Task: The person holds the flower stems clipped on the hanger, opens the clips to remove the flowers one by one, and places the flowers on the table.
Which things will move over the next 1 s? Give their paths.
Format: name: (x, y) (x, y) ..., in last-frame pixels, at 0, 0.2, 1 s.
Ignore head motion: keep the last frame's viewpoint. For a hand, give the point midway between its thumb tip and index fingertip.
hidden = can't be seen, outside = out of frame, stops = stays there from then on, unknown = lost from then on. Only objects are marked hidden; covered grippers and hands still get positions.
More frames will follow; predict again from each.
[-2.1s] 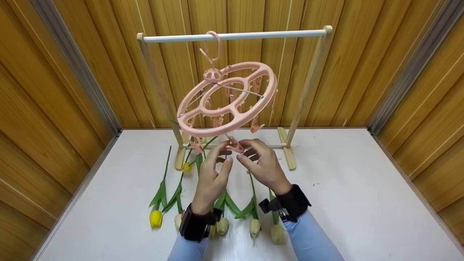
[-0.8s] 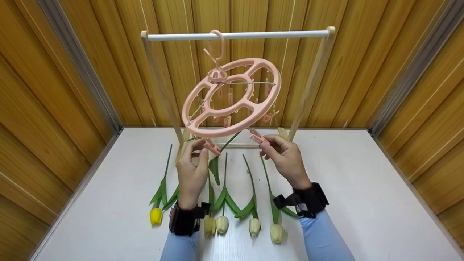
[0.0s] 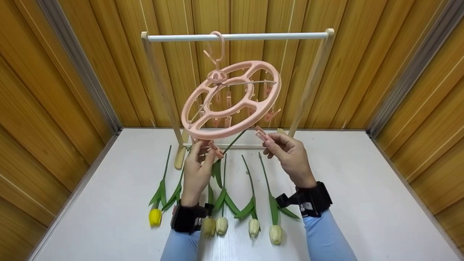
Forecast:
left hand: (218, 146) (220, 147) (228, 149)
right hand: (269, 143) (269, 144) (261, 150)

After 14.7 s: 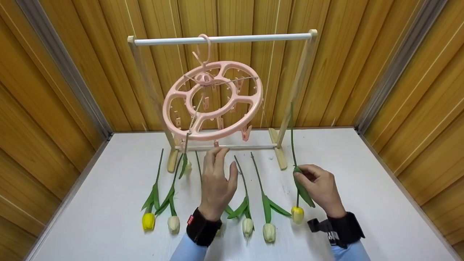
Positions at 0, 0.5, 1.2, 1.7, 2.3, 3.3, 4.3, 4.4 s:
yellow tulip: (297, 170) (297, 175) (288, 185) (283, 192) (283, 194) (285, 199) stops
left hand: (236, 158) (250, 166) (255, 177) (258, 182) (259, 184) (240, 168) (199, 157) (193, 154)
right hand: (299, 174) (299, 178) (291, 188) (288, 195) (288, 197) (288, 192) (268, 184) (265, 182)

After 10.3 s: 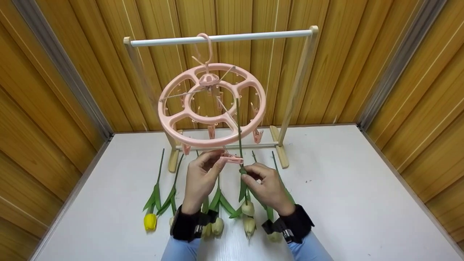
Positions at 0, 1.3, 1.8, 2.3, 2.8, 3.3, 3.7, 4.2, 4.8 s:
white tulip: (243, 170) (245, 168) (247, 168) (247, 169) (247, 169) (250, 170) (254, 168) (257, 169) (276, 166)
left hand: (229, 157) (231, 162) (231, 162) (231, 162) (230, 161) (228, 158) (225, 155) (219, 152) (217, 152)
right hand: (245, 176) (246, 174) (247, 174) (247, 174) (247, 174) (250, 174) (254, 173) (258, 173) (266, 175)

